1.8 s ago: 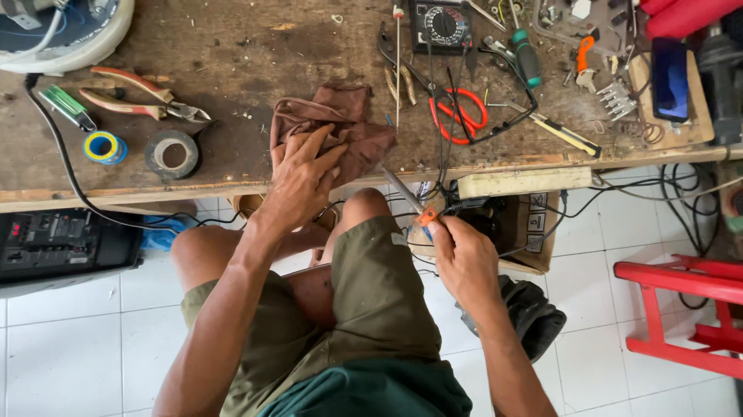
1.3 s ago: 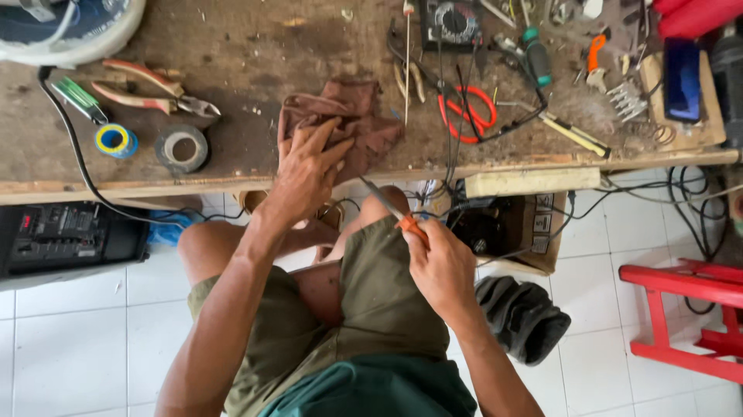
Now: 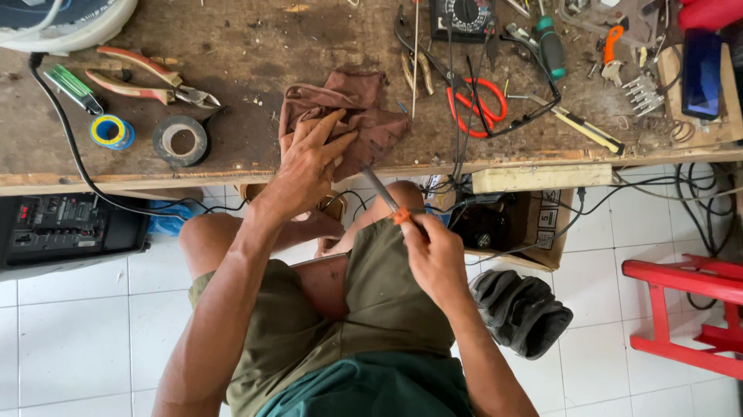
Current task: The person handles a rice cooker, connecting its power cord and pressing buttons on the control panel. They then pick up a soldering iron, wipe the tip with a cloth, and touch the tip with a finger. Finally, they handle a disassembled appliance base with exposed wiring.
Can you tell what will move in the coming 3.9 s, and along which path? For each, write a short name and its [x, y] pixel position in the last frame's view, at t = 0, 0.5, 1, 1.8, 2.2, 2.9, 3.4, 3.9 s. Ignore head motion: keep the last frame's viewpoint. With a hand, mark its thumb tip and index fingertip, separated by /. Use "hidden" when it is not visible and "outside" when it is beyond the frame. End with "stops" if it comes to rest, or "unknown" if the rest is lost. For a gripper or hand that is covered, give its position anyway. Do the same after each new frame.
right hand: [407, 231]/[405, 232] [407, 230]/[416, 229] [410, 235]/[423, 225] [419, 238]/[425, 238] [417, 241]/[420, 243] [413, 246]/[417, 237] [399, 240]/[398, 237] [397, 234]/[404, 232]

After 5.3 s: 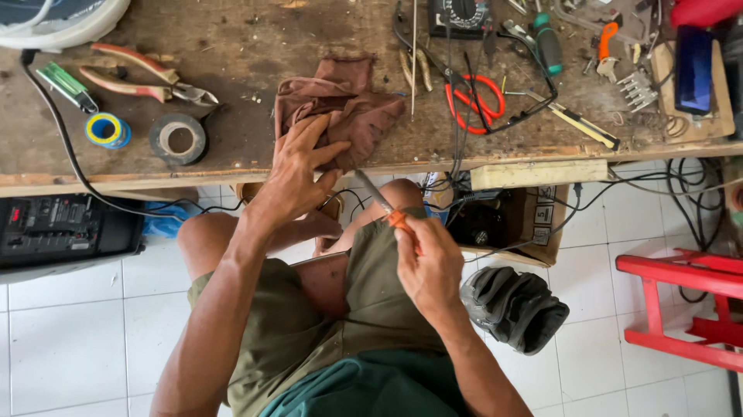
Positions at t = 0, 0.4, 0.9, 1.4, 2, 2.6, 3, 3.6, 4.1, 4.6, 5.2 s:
orange-handled soldering iron: [396, 218] [390, 219] [393, 211] [404, 222] [410, 217] [413, 184] [283, 174] [308, 214] [314, 224] [322, 225] [321, 223]
brown cloth rag: [339, 111] [338, 114] [338, 112] [338, 113] [340, 107] [290, 70] stops
dark flat metal blade: [489, 41] [489, 41] [489, 41] [489, 41] [489, 41] [489, 41] [489, 41] [489, 41] [502, 38] [511, 102] [348, 174]
left hand: [342, 181]/[351, 155] [341, 182]/[349, 155] [339, 181]/[349, 154] [339, 180]/[348, 153] [338, 176]/[348, 150] [322, 167]/[331, 163] [296, 197]/[312, 193] [314, 231]/[323, 240] [321, 242]/[329, 248] [328, 239]/[332, 255] [328, 239]/[329, 257]
right hand: [400, 232]/[404, 227] [398, 231]/[396, 228] [399, 227]/[407, 223] [409, 237]/[416, 237] [419, 241]/[416, 231] [419, 221]/[424, 198] [361, 224]/[351, 204] [510, 69]/[503, 63] [517, 63]/[522, 66] [494, 149]/[496, 123] [372, 209]/[353, 185]

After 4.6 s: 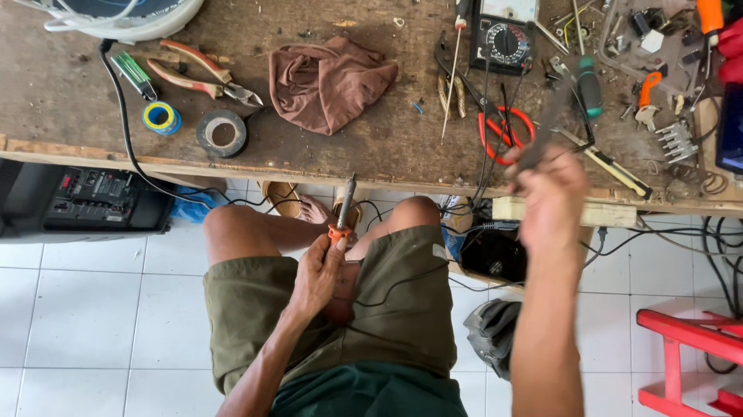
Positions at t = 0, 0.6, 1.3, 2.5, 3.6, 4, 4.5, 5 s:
dark flat metal blade: [543, 137] [372, 186] [374, 166] [372, 188] [377, 162] [367, 180] [373, 187] [377, 187]
left hand: [344, 246]/[345, 262] [344, 246]/[342, 264] [344, 246]/[343, 265] [342, 243]/[350, 263] [335, 243]/[352, 247] [342, 246]/[348, 255] [347, 249]/[340, 252] [348, 247]/[337, 254]
right hand: [520, 180]/[525, 155] [391, 223]/[376, 197] [391, 197]/[378, 168] [389, 221]/[376, 198] [388, 191]/[379, 166] [385, 215]/[374, 191] [388, 219]/[376, 195] [393, 224]/[383, 200]

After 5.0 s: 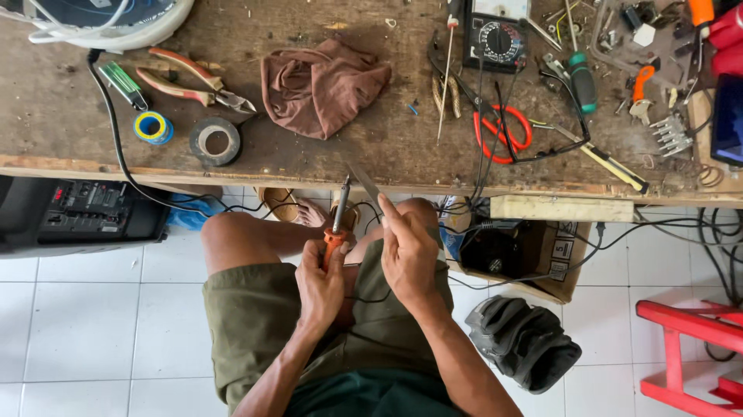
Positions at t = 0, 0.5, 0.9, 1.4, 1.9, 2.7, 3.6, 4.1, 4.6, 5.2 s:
dark flat metal blade: [373, 191] [367, 201] [357, 186] [363, 195] [354, 168] [354, 164] [359, 181] [363, 201] [365, 163] [353, 179]
left hand: [345, 251]/[334, 259] [341, 254]/[333, 259] [342, 253]/[332, 255] [343, 251]/[339, 258] [338, 253]/[342, 264] stops
right hand: [389, 228]/[379, 205] [381, 233]/[370, 209] [378, 226]/[366, 198] [380, 227]/[367, 202] [374, 201]/[363, 178] [376, 202]/[364, 178] [378, 217]/[369, 194] [380, 231]/[368, 209] [378, 195]/[371, 171] [371, 213]/[359, 191]

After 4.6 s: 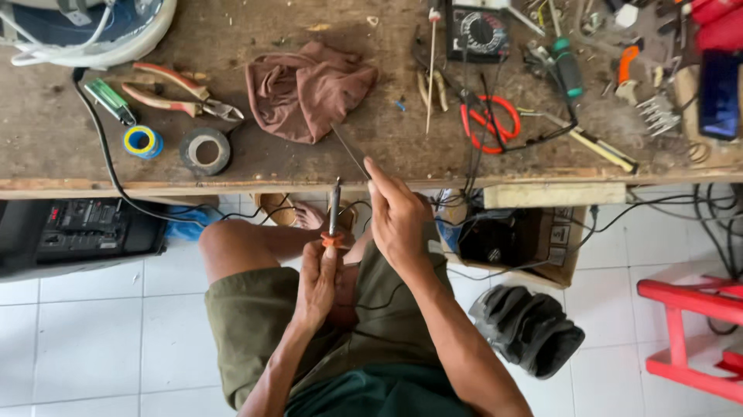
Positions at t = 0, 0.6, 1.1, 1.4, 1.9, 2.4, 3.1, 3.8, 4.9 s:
dark flat metal blade: [359, 163] [348, 180] [361, 182] [354, 187] [360, 176] [353, 193] [347, 188] [345, 170] [353, 168]
right hand: [374, 195]/[365, 171] [368, 213]/[355, 191] [373, 211]/[363, 188] [374, 221]/[362, 199] [375, 200]/[367, 176] [374, 222]/[362, 200] [370, 221]/[356, 200] [367, 204]/[356, 180] [372, 198]/[362, 174]

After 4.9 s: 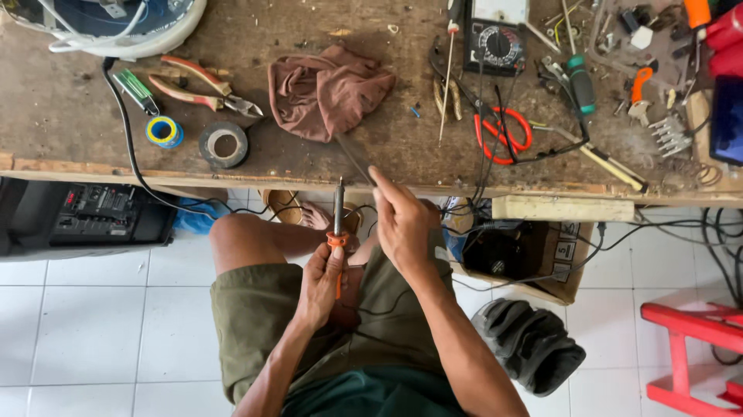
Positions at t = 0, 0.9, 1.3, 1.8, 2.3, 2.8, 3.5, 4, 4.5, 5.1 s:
orange-handled soldering iron: [338, 240] [340, 237] [342, 239] [339, 237] [336, 238] [338, 235] [336, 240] [384, 225] outside outside
dark flat metal blade: [361, 169] [358, 165] [367, 196] [351, 182] [361, 188] [373, 195] [387, 128] [420, 91] stops
left hand: [341, 254]/[352, 262] [346, 254]/[355, 263] [347, 255]/[351, 261] [342, 259]/[338, 259] [344, 260]/[335, 259] [346, 259]/[336, 258] [342, 260]/[336, 257] [391, 247]/[388, 244] [399, 290]/[401, 272] [330, 305]/[329, 291]
right hand: [379, 199]/[370, 176] [376, 201]/[363, 180] [389, 224]/[373, 207] [380, 210]/[360, 192] [387, 213]/[372, 193] [389, 225]/[377, 204] [401, 171]/[396, 145] [389, 262]/[393, 237] outside outside

